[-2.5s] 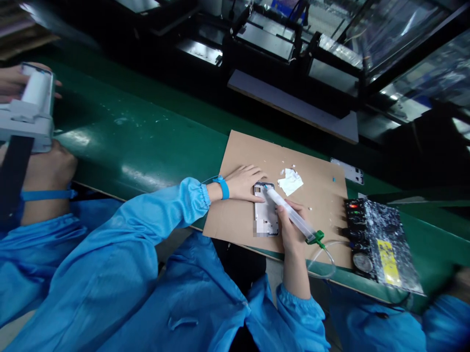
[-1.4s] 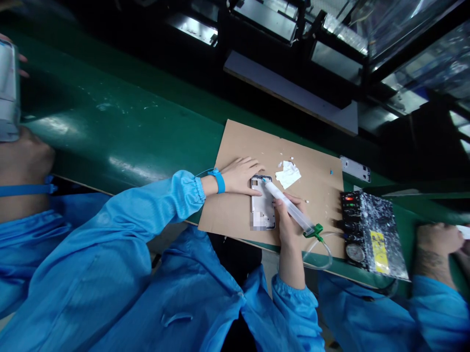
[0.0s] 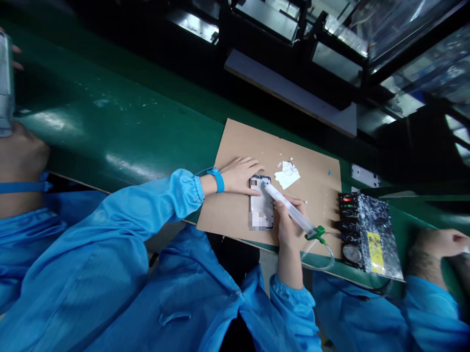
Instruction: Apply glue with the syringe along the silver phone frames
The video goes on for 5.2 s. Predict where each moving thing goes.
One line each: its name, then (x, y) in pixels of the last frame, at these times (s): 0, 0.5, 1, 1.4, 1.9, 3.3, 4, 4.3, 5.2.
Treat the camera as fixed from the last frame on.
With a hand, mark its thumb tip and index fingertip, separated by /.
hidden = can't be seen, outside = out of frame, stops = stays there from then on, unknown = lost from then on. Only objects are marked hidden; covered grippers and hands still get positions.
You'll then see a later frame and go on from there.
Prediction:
silver phone frame: (261, 202) (261, 203) (261, 203) (260, 203) (259, 203) (259, 203) (260, 203) (254, 198) (280, 100)
left hand: (260, 195)/(263, 172) (260, 195)/(263, 173) (260, 195)/(263, 172) (259, 195)/(263, 173) (260, 194)/(263, 172) (260, 194)/(263, 172) (260, 195)/(263, 172) (254, 187)/(260, 163) (235, 143)/(230, 143)

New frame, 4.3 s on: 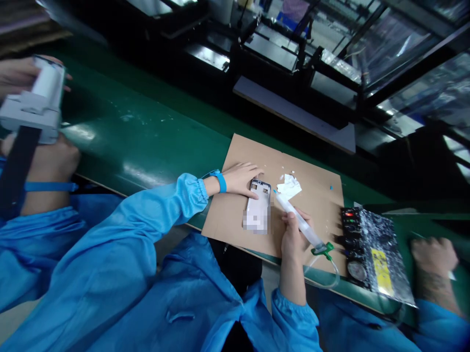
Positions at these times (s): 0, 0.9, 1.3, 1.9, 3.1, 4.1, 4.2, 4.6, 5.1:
silver phone frame: (257, 206) (283, 137) stops
silver phone frame: hidden hidden hidden hidden (168, 80) (254, 191) (255, 198) (264, 203) (265, 209)
left hand: (257, 197)/(263, 175) (240, 156)/(236, 155) (242, 156)/(236, 155) (241, 156)/(235, 154) (178, 99)/(156, 78) (237, 190)/(242, 164) (238, 189)/(245, 165) (260, 200)/(271, 176) (263, 199)/(268, 179)
right hand: (301, 212)/(302, 205) (304, 214)/(299, 213) (306, 217)/(303, 215) (305, 217)/(304, 214) (309, 215)/(308, 214) (303, 220)/(301, 214) (304, 221)/(301, 215) (307, 222)/(305, 217) (279, 208)/(283, 207)

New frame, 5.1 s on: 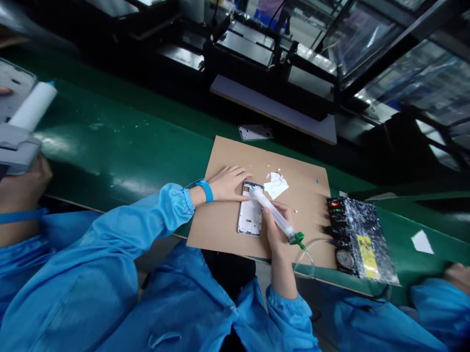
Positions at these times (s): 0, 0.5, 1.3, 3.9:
right hand: (264, 206)/(269, 204) (265, 206)/(271, 206) (267, 207)/(270, 204) (422, 228)/(422, 236)

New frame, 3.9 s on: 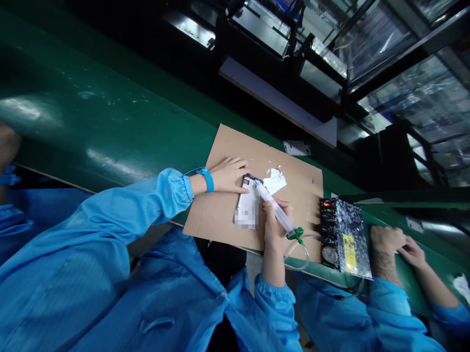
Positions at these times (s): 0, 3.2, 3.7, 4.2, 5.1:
silver phone frame: (249, 202) (249, 201) (249, 201) (249, 202) (236, 142)
left hand: (248, 192)/(249, 176) (248, 191)/(249, 176) (248, 192)/(249, 176) (247, 192)/(249, 176) (219, 120)/(212, 105)

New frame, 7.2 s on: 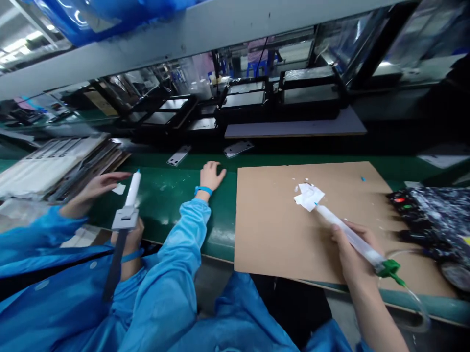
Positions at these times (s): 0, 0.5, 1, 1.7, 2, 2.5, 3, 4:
silver phone frame: (179, 154) hidden hidden (279, 223) (293, 234) (287, 230) stops
right hand: (333, 224)/(343, 224) (342, 226)/(341, 226) (346, 226)/(342, 227) (336, 228)/(335, 226) (326, 227)/(329, 224) (304, 226)/(311, 226) stops

